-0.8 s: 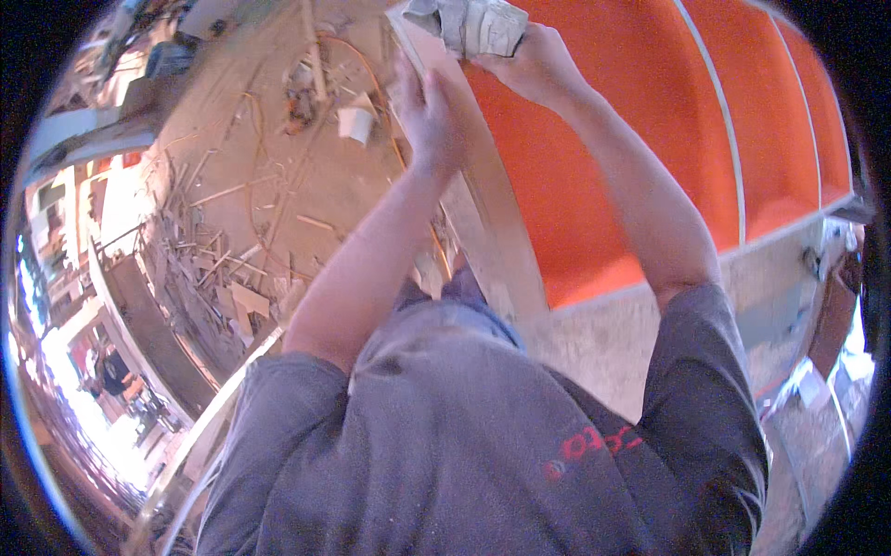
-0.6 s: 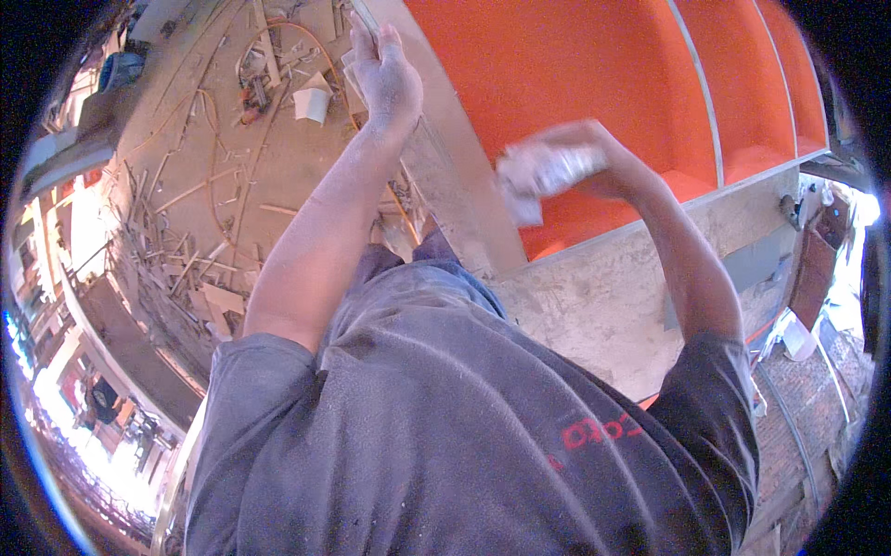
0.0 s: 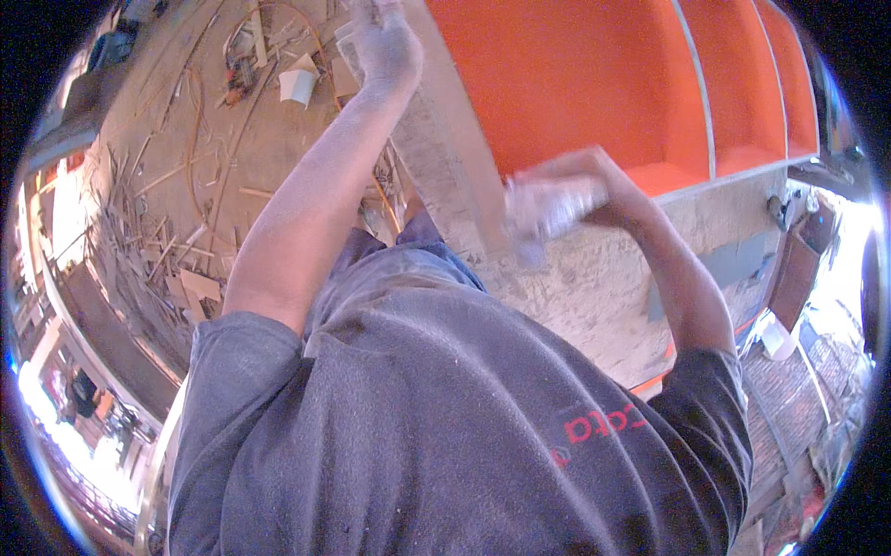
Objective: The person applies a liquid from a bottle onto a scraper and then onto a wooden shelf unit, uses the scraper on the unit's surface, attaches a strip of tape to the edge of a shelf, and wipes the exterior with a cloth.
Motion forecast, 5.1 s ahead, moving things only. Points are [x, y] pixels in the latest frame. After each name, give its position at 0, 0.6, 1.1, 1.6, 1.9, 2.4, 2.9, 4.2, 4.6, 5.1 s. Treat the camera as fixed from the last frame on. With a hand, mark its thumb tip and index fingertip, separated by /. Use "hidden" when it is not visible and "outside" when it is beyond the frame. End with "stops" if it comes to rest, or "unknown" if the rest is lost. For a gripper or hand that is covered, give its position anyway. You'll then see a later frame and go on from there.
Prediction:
cloth-wrapped sanding block: [551, 211] [686, 281] [576, 339] [583, 334] [584, 328] [588, 325] [569, 320] [577, 330] stops
left hand: outside [456, 232]/[516, 195] [470, 202]/[515, 200] [473, 207]/[522, 200] [447, 236]/[490, 236] [430, 251]/[475, 248] [432, 257]/[477, 240] [340, 215]/[361, 173] [281, 211]/[282, 173] [290, 187]/[291, 152]
right hand: [539, 205]/[520, 176] [684, 290]/[691, 282] [574, 343]/[580, 340] [580, 340]/[584, 334] [580, 336]/[581, 327] [583, 332]/[582, 323] [564, 331]/[558, 343] [487, 244]/[517, 237] [490, 248]/[517, 239] [499, 229]/[507, 226]

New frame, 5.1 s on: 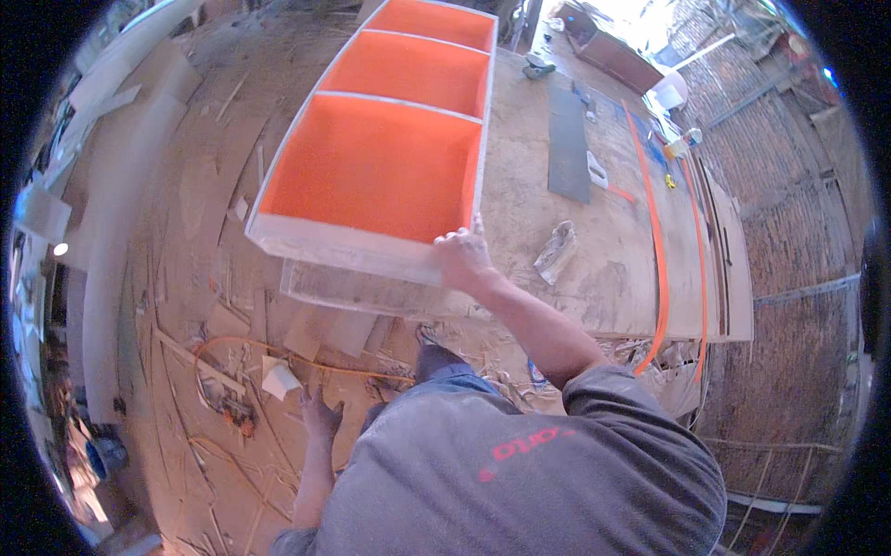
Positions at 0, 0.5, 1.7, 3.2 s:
left hand: [341, 405]/[319, 385] [371, 405]/[352, 404] [356, 506]/[354, 511] [143, 239]/[143, 242]
right hand: [444, 259]/[445, 255] [470, 257]/[468, 236] [319, 385]/[316, 381] [238, 222]/[243, 227]

